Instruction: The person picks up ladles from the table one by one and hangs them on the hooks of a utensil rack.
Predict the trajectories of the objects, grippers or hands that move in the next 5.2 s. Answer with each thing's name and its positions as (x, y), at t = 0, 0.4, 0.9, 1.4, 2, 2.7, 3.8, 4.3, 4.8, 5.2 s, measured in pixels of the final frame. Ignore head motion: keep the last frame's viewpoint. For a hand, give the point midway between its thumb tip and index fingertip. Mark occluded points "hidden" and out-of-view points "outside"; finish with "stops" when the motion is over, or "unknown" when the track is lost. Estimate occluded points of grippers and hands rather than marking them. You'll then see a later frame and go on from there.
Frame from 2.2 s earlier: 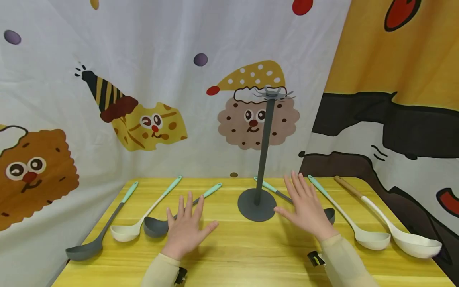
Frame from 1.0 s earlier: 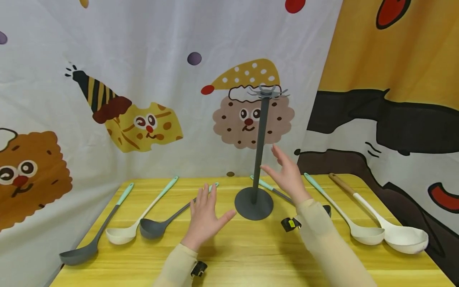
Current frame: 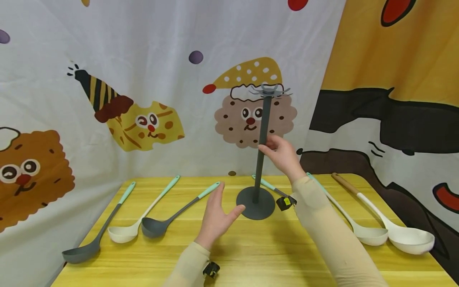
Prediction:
gray utensil rack: (260, 154) (261, 155) (258, 157) (249, 161) (244, 172) stops
right hand: (261, 144) (260, 147) (258, 148) (247, 154) (242, 164) (244, 167) (260, 169) (268, 174) (271, 177) (272, 178)

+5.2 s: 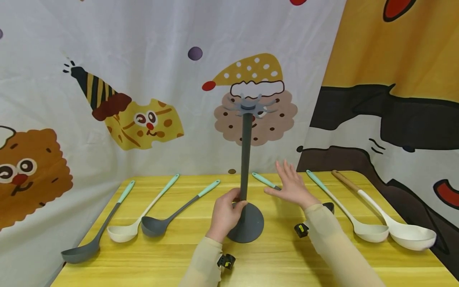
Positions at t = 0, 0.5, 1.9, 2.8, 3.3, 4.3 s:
gray ladle with mint handle: (285, 193) (285, 193) (286, 193) (286, 193) (286, 192) (281, 177)
right hand: (273, 176) (272, 181) (281, 190) (283, 192) (283, 191) (278, 176)

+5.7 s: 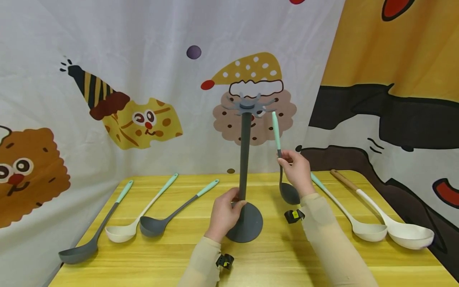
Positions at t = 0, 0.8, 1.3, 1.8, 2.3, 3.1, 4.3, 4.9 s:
gray ladle with mint handle: (280, 161) (278, 155) (280, 148) (278, 148) (274, 150) (269, 154) (261, 157) (261, 157)
right hand: (280, 157) (278, 151) (278, 145) (277, 145) (273, 148) (268, 153) (265, 158) (273, 166)

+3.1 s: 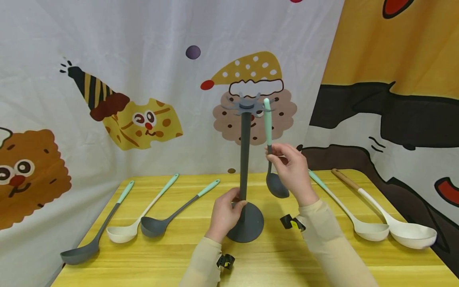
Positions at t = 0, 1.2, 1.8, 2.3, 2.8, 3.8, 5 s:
gray ladle with mint handle: (270, 154) (261, 157) stops
right hand: (268, 153) (265, 158) (274, 165) (286, 173) (294, 180) (312, 180) (327, 197)

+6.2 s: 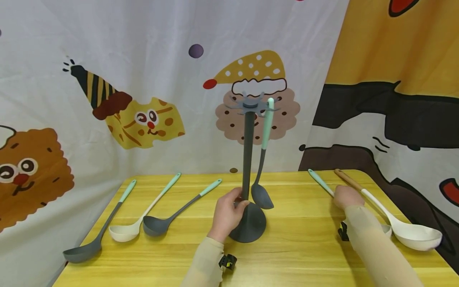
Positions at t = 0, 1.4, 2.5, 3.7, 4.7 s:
white ladle with mint handle: (344, 205) (313, 175) (304, 164) (287, 168) (275, 169)
right hand: (340, 198) (314, 172) (306, 167) (287, 175) (275, 177)

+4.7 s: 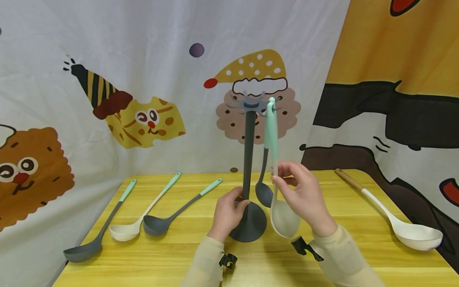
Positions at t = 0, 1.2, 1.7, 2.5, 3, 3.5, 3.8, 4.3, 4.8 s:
gray ladle with mint handle: (265, 156) (265, 156) (265, 156) (265, 156) (265, 156) (265, 156) (263, 154) (261, 149) (248, 145)
white ladle with mint handle: (275, 169) (267, 169) (265, 168) (265, 168) (265, 168) (265, 168) (269, 166) (271, 160) (261, 154)
right hand: (276, 177) (269, 177) (277, 174) (293, 181) (302, 183) (309, 184) (315, 184) (323, 185) (332, 185)

